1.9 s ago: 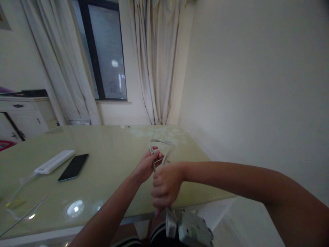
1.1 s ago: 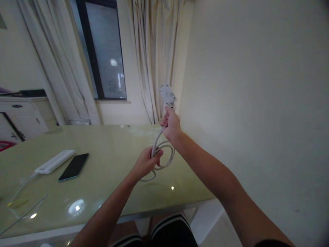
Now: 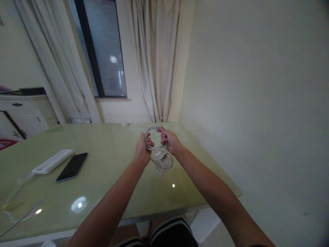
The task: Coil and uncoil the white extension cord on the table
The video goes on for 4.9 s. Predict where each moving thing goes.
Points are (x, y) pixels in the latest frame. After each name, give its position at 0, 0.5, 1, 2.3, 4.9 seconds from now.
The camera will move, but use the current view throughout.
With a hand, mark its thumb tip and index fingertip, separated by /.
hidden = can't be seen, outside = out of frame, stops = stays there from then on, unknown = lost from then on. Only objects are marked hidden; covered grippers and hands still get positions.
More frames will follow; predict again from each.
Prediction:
white extension cord with socket block: (159, 151) (183, 149) (182, 148) stops
left hand: (143, 131)/(149, 135) (177, 146)/(178, 141) (171, 144)/(173, 139) (153, 157)/(149, 166) (155, 157)/(152, 166)
right hand: (160, 125)/(158, 131) (186, 138)/(186, 140) (195, 135)/(193, 136) (154, 154)/(153, 155) (181, 137)/(184, 140)

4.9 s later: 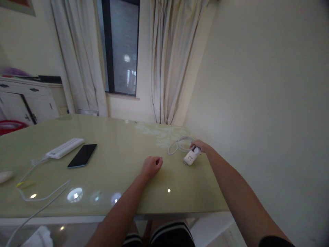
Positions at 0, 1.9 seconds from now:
white extension cord with socket block: (186, 151) (184, 140)
left hand: (162, 158)/(158, 166) (105, 182)/(107, 185)
right hand: (188, 141)/(191, 144) (226, 138)/(233, 142)

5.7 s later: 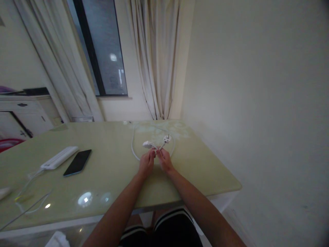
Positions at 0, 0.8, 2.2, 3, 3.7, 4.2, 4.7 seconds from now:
white extension cord with socket block: (153, 142) (152, 140) (145, 145) (147, 145) (145, 146) (155, 146) (170, 145)
left hand: (154, 151)/(157, 155) (155, 150)/(152, 141) (156, 154)/(155, 151) (143, 145)/(144, 146) (123, 141)/(125, 146) unknown
right hand: (157, 149)/(152, 151) (159, 146)/(153, 147) (155, 152)/(154, 159) (154, 151)/(153, 150) (167, 157)/(169, 160) unknown

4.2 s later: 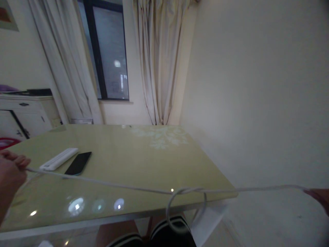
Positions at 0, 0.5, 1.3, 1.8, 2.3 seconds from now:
white extension cord with socket block: (155, 150) (170, 150) (155, 145) (155, 151) (171, 213)

